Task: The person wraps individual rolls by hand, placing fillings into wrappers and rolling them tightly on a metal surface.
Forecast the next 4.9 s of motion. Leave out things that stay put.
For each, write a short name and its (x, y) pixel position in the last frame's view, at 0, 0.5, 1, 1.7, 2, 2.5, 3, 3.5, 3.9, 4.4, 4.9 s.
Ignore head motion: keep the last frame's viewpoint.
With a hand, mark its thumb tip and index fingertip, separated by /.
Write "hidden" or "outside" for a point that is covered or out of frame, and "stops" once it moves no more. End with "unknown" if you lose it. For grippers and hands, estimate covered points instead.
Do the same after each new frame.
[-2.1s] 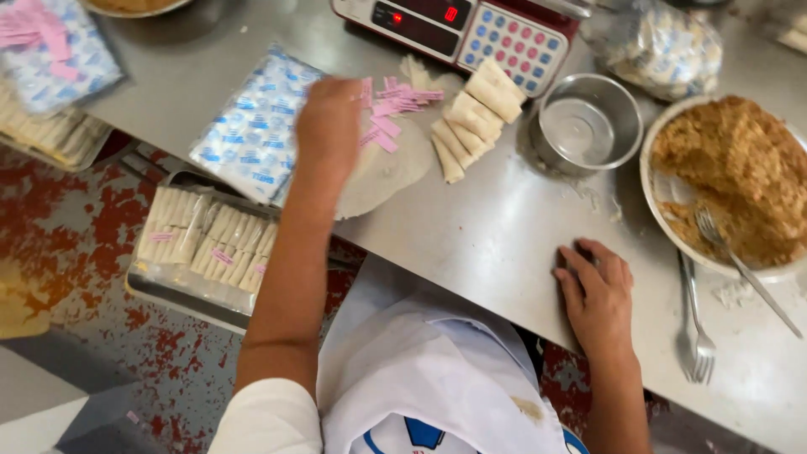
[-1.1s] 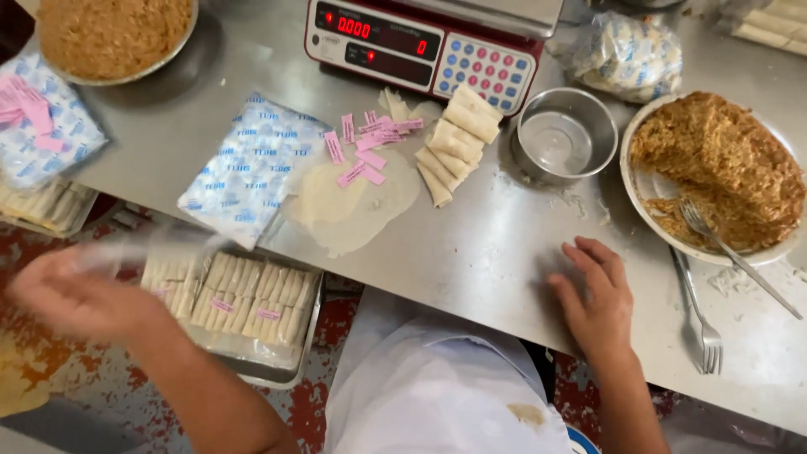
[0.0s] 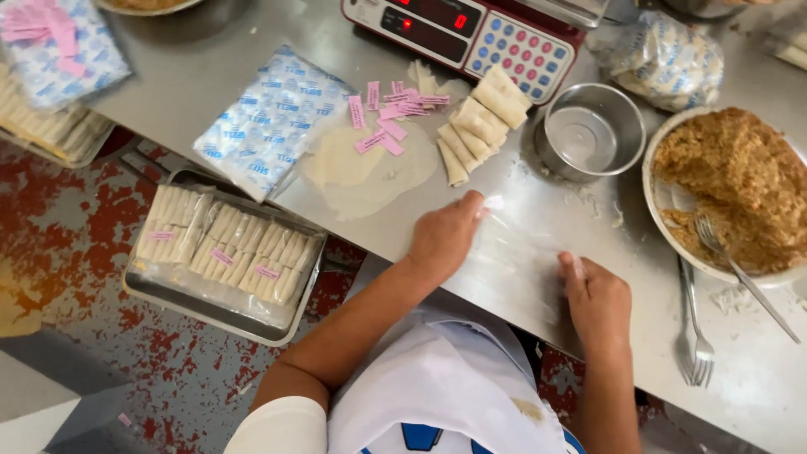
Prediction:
clear plastic bag: (520, 252) (494, 193) stops
bunch of spring rolls: (462, 151) (498, 128) (457, 139) (459, 192) (418, 207) (418, 192) (451, 186) (448, 204) (419, 200) (417, 179) (403, 183)
left hand: (484, 214)/(475, 210) (480, 129)/(495, 112) (447, 155)/(449, 136) (464, 210)/(460, 179) (463, 203)/(455, 175) (460, 207)/(452, 175) (488, 192)/(480, 153) (490, 219)/(483, 169) (442, 190)/(441, 167) (445, 170)/(437, 136) (433, 180)/(426, 150)
right hand: (562, 253)/(561, 282) (523, 101)/(521, 84) (489, 125)/(502, 106) (458, 223)/(477, 173) (474, 204)/(468, 185) (480, 131)/(488, 112) (473, 196)/(480, 161) (471, 217)/(469, 192) (470, 133)/(478, 112) (448, 163)/(459, 133) (422, 192)/(423, 155)

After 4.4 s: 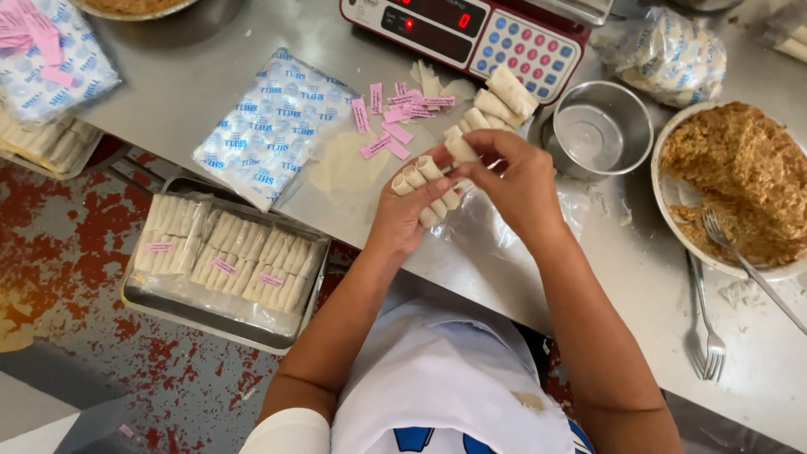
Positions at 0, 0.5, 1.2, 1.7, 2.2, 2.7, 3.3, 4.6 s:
clear plastic bag: (511, 224) (511, 224) (511, 224) (511, 224) (511, 224) (511, 224) (555, 225) (636, 250)
bunch of spring rolls: (426, 189) (412, 194) (411, 189) (469, 189) (514, 198) (563, 226) (650, 119) (589, 305)
left hand: (454, 179)/(444, 144) (441, 189)/(433, 157) (418, 181)/(420, 152) (493, 194)/(479, 154) (523, 187)/(519, 169) (564, 189)/(567, 170) (557, 229)/(548, 235) (566, 265)/(568, 267)
right hand: (456, 171)/(467, 140) (432, 202)/(432, 165) (467, 136)/(476, 107) (507, 185)/(507, 159) (537, 226)/(597, 173) (547, 253)/(617, 190) (642, 147)/(661, 99) (584, 329)/(620, 297)

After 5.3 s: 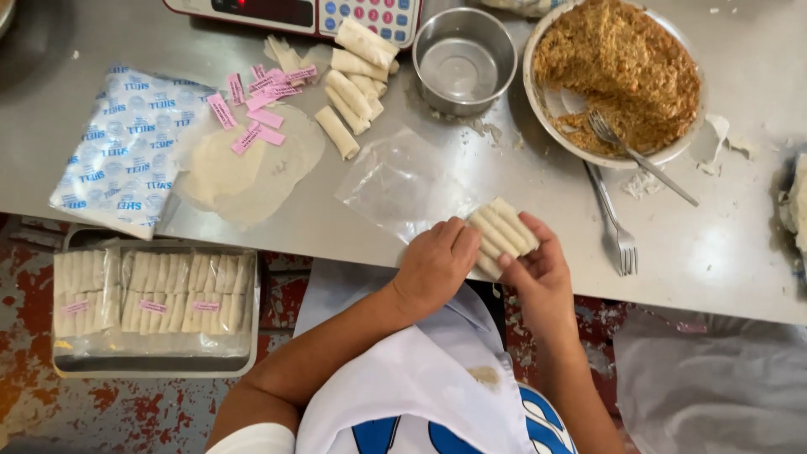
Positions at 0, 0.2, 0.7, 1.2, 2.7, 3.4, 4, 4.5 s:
clear plastic bag: (403, 189) (405, 186) (390, 203) (455, 194) (448, 222) (438, 223) (438, 223) (435, 209)
bunch of spring rolls: (501, 236) (491, 224) (435, 217) (453, 190) (416, 202) (388, 197) stops
spring roll: (337, 132) (337, 132) (337, 132) (337, 132) (337, 132) (342, 137) (450, 170) (500, 74)
left hand: (476, 237)/(466, 245) (492, 240)/(484, 243) (501, 234)/(495, 238) (508, 266)/(507, 267) (437, 166)/(424, 138) (343, 148)/(345, 144) (452, 170)/(437, 159) (534, 293)/(514, 240)
right hand: (504, 258)/(527, 218) (495, 257)/(513, 214) (474, 257)/(482, 211) (488, 206)/(502, 193) (478, 262)/(474, 222) (556, 256)/(533, 248) (448, 168)/(448, 152) (508, 74)/(513, 63)

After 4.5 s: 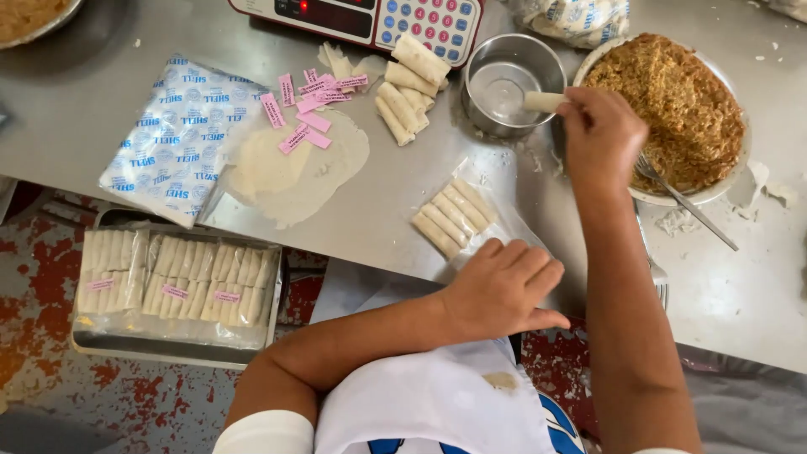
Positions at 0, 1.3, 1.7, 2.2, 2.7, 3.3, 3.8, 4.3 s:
clear plastic bag: (477, 230) (463, 216) (462, 215) (480, 232) (460, 233) stops
bunch of spring rolls: (454, 217) (454, 217) (454, 217) (457, 212) (430, 221) stops
spring roll: (547, 102) hidden (470, 180) (470, 189) (462, 191) stops
bunch of spring rolls: (398, 113) (398, 113) (398, 113) (398, 113) (398, 113) (352, 134) (365, 169) (381, 158)
left hand: (571, 324)/(555, 269) (535, 256)/(540, 244) (542, 248)/(541, 231) (430, 189)/(420, 150) (407, 167)/(428, 137) (355, 130)/(345, 113) (359, 173)/(358, 144) (386, 172)/(381, 145)
right hand: (558, 104)/(565, 95) (515, 253)/(511, 226) (518, 259)/(504, 255) (515, 258)/(500, 220) (567, 273)/(543, 249) (414, 132)/(408, 121) (390, 159)/(394, 121) (385, 182)/(387, 137)

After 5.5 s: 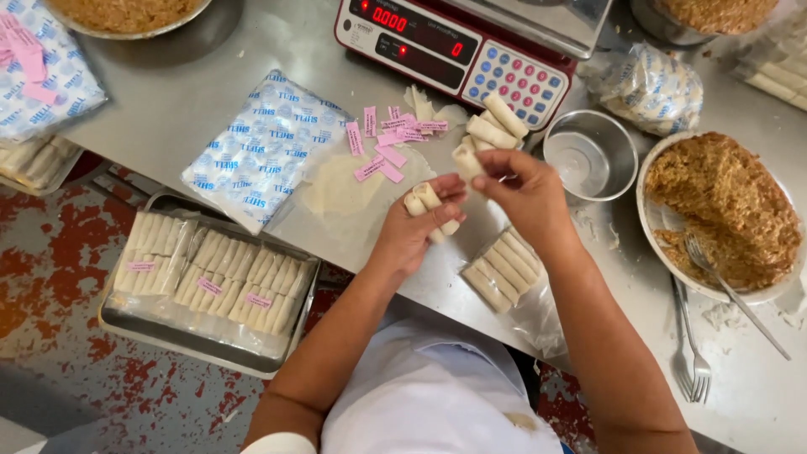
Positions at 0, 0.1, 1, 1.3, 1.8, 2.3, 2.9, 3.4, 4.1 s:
bunch of spring rolls: (431, 212) (439, 211) (432, 214) (434, 209) (436, 208) (434, 220) (442, 185) (479, 191) (537, 219)
left hand: (463, 207)/(455, 177) (466, 209)/(458, 179) (463, 215)/(449, 181) (461, 207)/(452, 177) (459, 205)/(449, 183) (452, 210)/(455, 184) (457, 169)/(455, 155) (501, 190)/(488, 162) (549, 216)/(536, 165)
right hand: (469, 183)/(477, 156) (461, 203)/(468, 171) (482, 151)/(490, 131) (462, 199)/(470, 168) (460, 204)/(450, 180) (491, 145)/(493, 118) (485, 143)/(486, 117) (511, 189)/(517, 160) (516, 260)/(589, 199)

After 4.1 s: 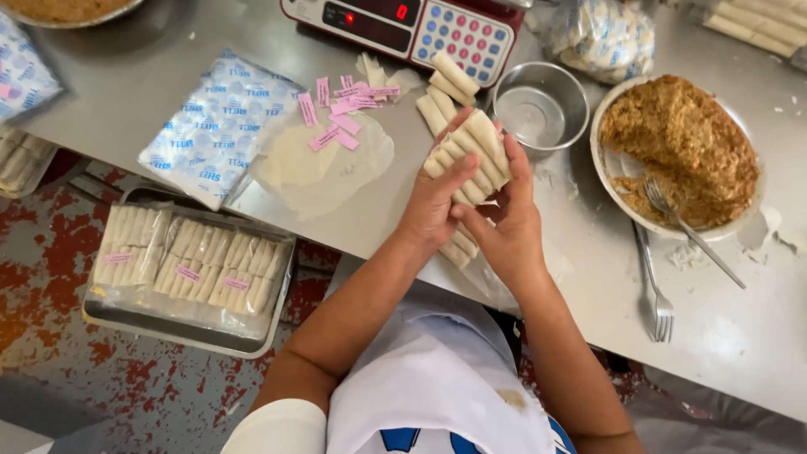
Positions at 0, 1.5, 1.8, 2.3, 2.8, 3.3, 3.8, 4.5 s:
clear plastic bag: (479, 267) (485, 245) (501, 249) (500, 245) (511, 259) (504, 252) (506, 244) (499, 239)
bunch of spring rolls: (459, 247) (459, 247) (459, 247) (459, 247) (480, 232) (481, 231) (481, 229) (463, 204)
bunch of spring rolls: (470, 160) (608, 310) (612, 309) (556, 316) (553, 296) (536, 276) (527, 252) (520, 253)
left hand: (480, 155)/(470, 110) (508, 316)/(506, 313) (563, 336)/(571, 332) (553, 279)/(551, 279) (483, 219)/(481, 196) (478, 227)/(481, 196) (472, 225)/(481, 196) (520, 273)/(522, 218)
right hand: (456, 205)/(519, 135) (607, 336)/(645, 322) (609, 332)/(648, 322) (545, 334)/(572, 303) (562, 315)/(579, 277) (547, 295)/(559, 259) (536, 273)/(549, 234) (507, 295)/(521, 236)

